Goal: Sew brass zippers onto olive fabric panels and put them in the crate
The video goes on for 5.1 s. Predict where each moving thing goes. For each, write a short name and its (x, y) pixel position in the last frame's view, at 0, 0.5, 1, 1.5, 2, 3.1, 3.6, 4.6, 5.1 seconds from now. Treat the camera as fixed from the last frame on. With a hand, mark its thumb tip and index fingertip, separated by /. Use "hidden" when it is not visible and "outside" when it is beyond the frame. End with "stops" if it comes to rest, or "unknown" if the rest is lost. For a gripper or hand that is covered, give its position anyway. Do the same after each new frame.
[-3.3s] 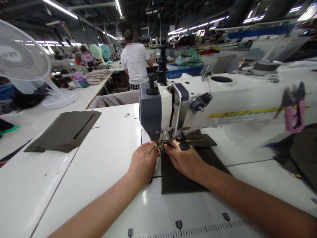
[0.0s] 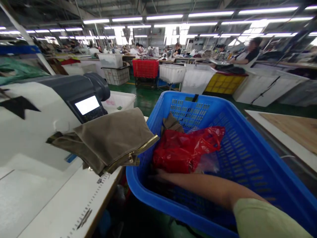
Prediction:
olive fabric panel with brass zipper: hidden (194, 191) hidden outside hidden hidden hidden hidden outside

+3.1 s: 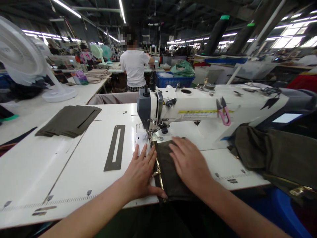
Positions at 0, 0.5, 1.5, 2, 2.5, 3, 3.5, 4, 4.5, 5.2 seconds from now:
olive fabric panel with brass zipper: (173, 169) (177, 173) (173, 170) (174, 169) (175, 170) (178, 166) (177, 168) (176, 167) (173, 158) (174, 158)
olive slotted zipper facing strip: (115, 147) (115, 147) (139, 178) (134, 179) (156, 173) (151, 172) (150, 173) (155, 173) (156, 165) (157, 166)
left hand: (168, 199)/(159, 152) (164, 203)/(156, 152) (129, 185)/(138, 162) (136, 158)/(143, 148) (149, 155)/(154, 153) (150, 154)/(153, 149) (150, 154)/(156, 149) (150, 156)/(155, 150) (150, 148)/(154, 144) (150, 147)/(154, 144)
right hand: (174, 154)/(171, 146) (167, 166)/(159, 155) (160, 157)/(154, 147) (160, 159)/(154, 148) (162, 158)/(154, 147) (157, 155)/(152, 143) (161, 156)/(156, 143) (162, 159)/(152, 146) (160, 152)/(152, 142) (161, 152)/(152, 141)

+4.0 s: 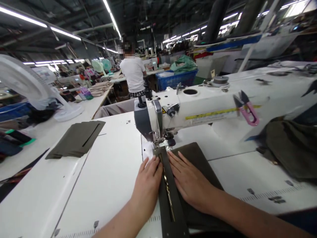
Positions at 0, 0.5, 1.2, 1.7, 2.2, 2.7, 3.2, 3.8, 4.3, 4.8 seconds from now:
olive fabric panel with brass zipper: (193, 185) (188, 173) (189, 173) (187, 168) (187, 164) (187, 166) (187, 162) (184, 152) (180, 148) (183, 150)
olive slotted zipper facing strip: (168, 190) (167, 177) (168, 178) (167, 175) (163, 168) (164, 167) (165, 164) (163, 153) (161, 148) (159, 148)
left hand: (159, 172)/(165, 164) (158, 162)/(162, 156) (159, 161)/(163, 155) (159, 157)/(163, 153) (156, 172)/(164, 164) (157, 176)/(165, 168) (160, 170)/(166, 166) (158, 159)/(163, 156) (155, 155)/(160, 155) (159, 169)/(161, 165)
right hand: (174, 175)/(161, 160) (172, 166)/(160, 154) (172, 166)/(160, 153) (168, 162)/(159, 150) (171, 196)/(167, 187) (172, 198)/(165, 191) (172, 196)/(165, 189) (168, 175)/(162, 174) (166, 165)/(161, 165) (165, 148)/(163, 150)

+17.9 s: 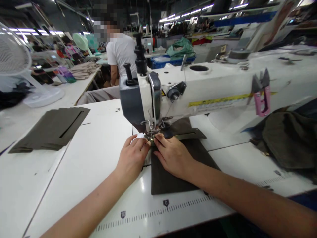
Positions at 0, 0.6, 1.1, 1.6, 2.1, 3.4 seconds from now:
olive fabric panel with brass zipper: (182, 164) (180, 161) (180, 160) (167, 166) (164, 184) (181, 170)
olive slotted zipper facing strip: (178, 136) (178, 133) (176, 132) (167, 158) (170, 166) (159, 175)
left hand: (148, 148)/(151, 145) (148, 145)/(151, 144) (147, 143)/(149, 145) (148, 169)/(155, 168) (152, 159)/(159, 157) (149, 179)/(154, 176)
right hand: (156, 151)/(154, 142) (156, 147)/(154, 142) (155, 146)/(152, 140) (189, 182)/(176, 171) (179, 171)/(180, 185) (176, 138)/(170, 128)

